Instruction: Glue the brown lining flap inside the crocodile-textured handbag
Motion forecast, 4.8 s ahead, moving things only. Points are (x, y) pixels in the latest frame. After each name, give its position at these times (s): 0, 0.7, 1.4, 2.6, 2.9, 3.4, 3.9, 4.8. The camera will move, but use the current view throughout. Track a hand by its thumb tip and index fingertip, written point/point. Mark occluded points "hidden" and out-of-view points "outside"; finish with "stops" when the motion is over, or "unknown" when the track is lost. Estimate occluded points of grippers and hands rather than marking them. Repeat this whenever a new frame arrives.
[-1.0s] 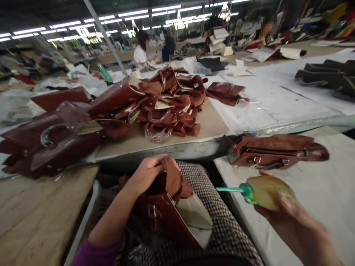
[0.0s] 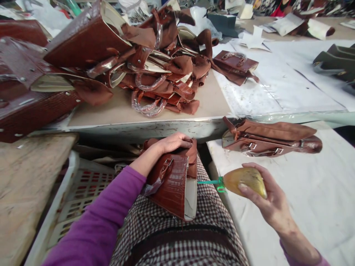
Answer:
yellow glue bottle with green nozzle: (243, 182) (237, 188) (239, 190) (269, 194) (262, 188) (231, 169) (223, 163) (225, 171)
brown crocodile-textured handbag: (171, 180) (173, 185) (173, 185) (160, 169) (134, 180) (140, 175) (139, 172) (143, 170)
left hand: (191, 147)/(184, 148) (193, 153)/(188, 154) (193, 154)/(186, 154) (172, 141)/(175, 147) (161, 165)/(176, 167) (164, 163)/(173, 171) (167, 167)/(176, 174) (171, 166)/(179, 172)
right hand: (240, 184)/(245, 168) (235, 194)/(238, 175) (236, 197)/(240, 177) (282, 192)/(260, 177) (264, 188)/(262, 174) (229, 171)/(233, 160) (220, 165)/(222, 155) (222, 173)/(223, 162)

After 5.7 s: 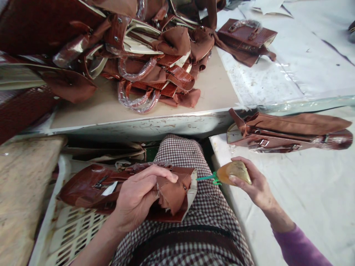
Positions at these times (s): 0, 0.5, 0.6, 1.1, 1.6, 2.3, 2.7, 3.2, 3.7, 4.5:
yellow glue bottle with green nozzle: (232, 173) (231, 171) (232, 175) (238, 187) (239, 194) (238, 204) (239, 209) (240, 212) (237, 197) (240, 197)
brown crocodile-textured handbag: (128, 191) (127, 195) (126, 196) (125, 207) (125, 211) (128, 210) (129, 207) (130, 205) stops
left hand: (164, 181)/(172, 190) (164, 184)/(173, 192) (164, 184)/(173, 194) (162, 203)/(171, 207) (165, 210)/(176, 215) (169, 212)/(178, 217) (166, 206)/(177, 210) (167, 201)/(175, 208) (170, 200)/(178, 209) (161, 196)/(172, 205)
right hand: (230, 176)/(233, 163) (229, 174)/(233, 161) (229, 177)/(231, 164) (237, 187)/(238, 175) (235, 195)/(239, 181) (235, 201)/(234, 187) (236, 207)/(233, 191) (239, 213)/(235, 193) (232, 196)/(237, 183) (242, 195)/(237, 183)

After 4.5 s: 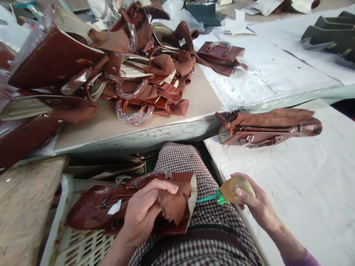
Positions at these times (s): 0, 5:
left hand: (161, 194)/(172, 200) (246, 228)/(209, 198)

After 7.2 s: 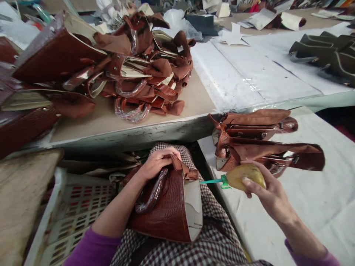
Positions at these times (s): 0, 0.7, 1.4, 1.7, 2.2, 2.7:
yellow glue bottle with green nozzle: (244, 177) (235, 168) (235, 172) (235, 172) (240, 183) (242, 196)
right hand: (242, 178)/(243, 165) (232, 169)/(235, 158) (231, 173)/(232, 161) (232, 174)/(232, 161) (236, 185)/(234, 169) (238, 198)/(234, 178)

